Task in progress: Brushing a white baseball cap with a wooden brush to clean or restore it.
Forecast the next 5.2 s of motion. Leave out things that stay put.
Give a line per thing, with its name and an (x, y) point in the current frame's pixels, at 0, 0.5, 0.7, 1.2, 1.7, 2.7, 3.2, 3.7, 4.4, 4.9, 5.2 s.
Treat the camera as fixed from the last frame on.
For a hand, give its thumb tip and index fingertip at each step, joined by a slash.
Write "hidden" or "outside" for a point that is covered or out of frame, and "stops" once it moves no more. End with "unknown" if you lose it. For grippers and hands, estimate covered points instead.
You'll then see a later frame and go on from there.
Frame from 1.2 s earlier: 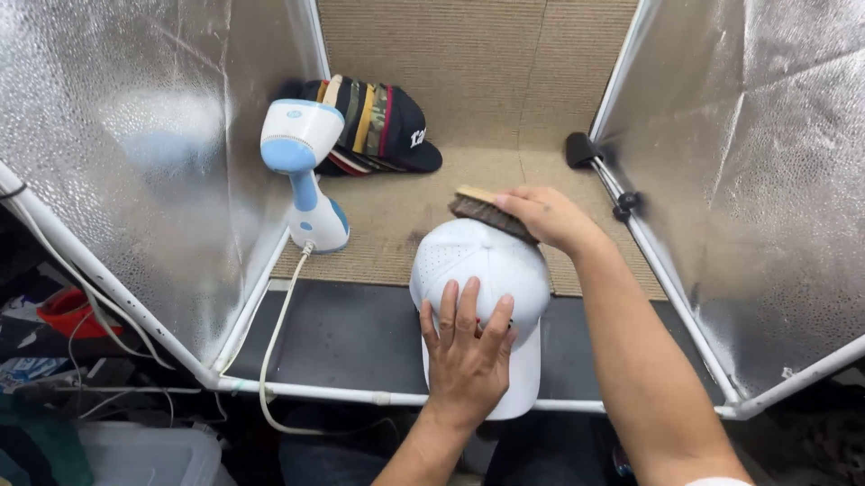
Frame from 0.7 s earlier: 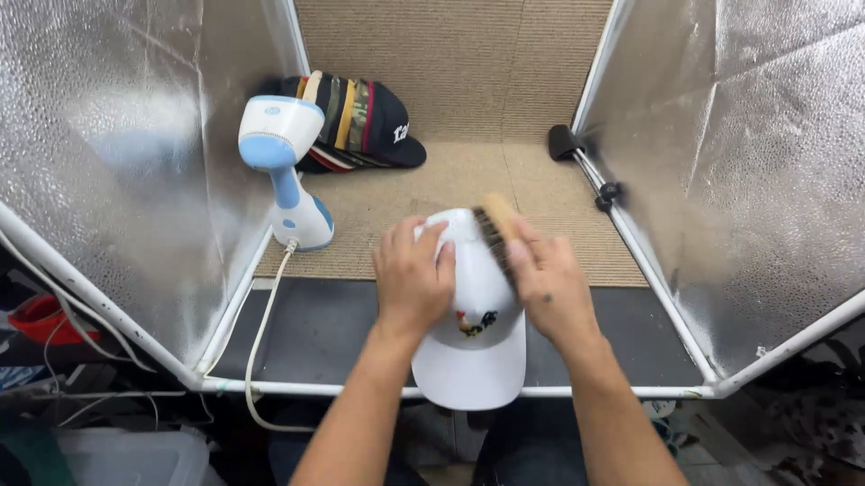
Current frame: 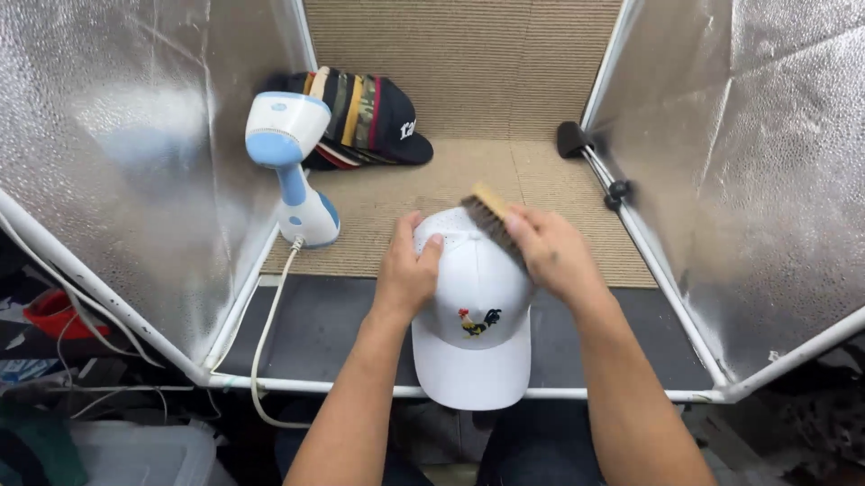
wooden bristle brush: (497, 225) (508, 203) (483, 206) (394, 230) (413, 218) (385, 270) (377, 275) (434, 324) (543, 403) (479, 373) (506, 318)
left hand: (438, 235)/(419, 214) (497, 215)/(474, 189) (497, 215)/(474, 191) (385, 232)/(393, 238) (454, 209)/(433, 221) (391, 283)/(376, 260) (389, 292)/(368, 266) (422, 359)/(431, 328) (530, 430)/(555, 405) (459, 378)/(484, 380) (492, 344)/(514, 325)
right hand: (501, 214)/(495, 210) (487, 238)/(535, 204) (464, 274)/(480, 240) (462, 315)/(488, 272) (465, 325)/(499, 272) (493, 237)/(510, 250) (486, 220)/(468, 211) stops

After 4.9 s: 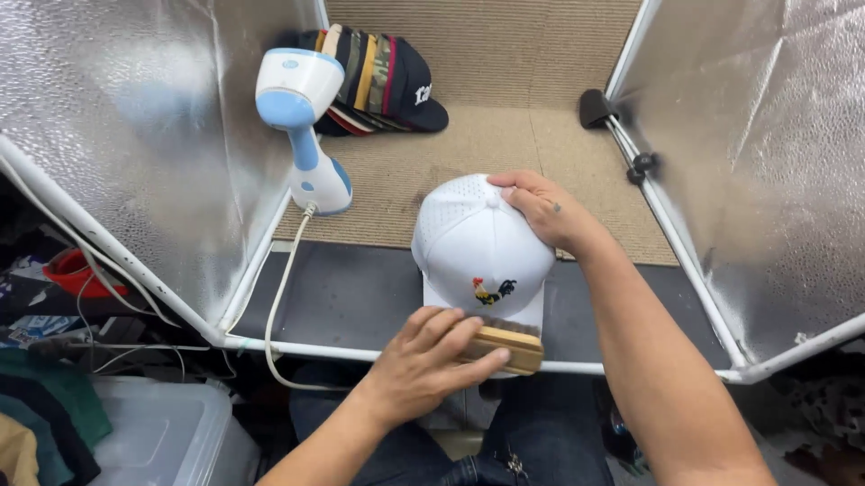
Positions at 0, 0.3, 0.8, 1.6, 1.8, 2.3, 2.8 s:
wooden bristle brush: (497, 347) (529, 292) (486, 212) (586, 224) (475, 344) (535, 284) (587, 246)
left hand: (476, 351)/(503, 355) (513, 319)/(538, 300) (492, 245)/(477, 208) (454, 201)/(473, 188) (464, 195)/(468, 186) (463, 201)/(472, 189) (462, 194)/(467, 184)
right hand: (512, 192)/(489, 183) (512, 193)/(490, 184) (548, 200)/(555, 141) (576, 231)/(599, 203) (485, 374)/(484, 337) (543, 311)/(550, 273) (584, 238)/(593, 241)

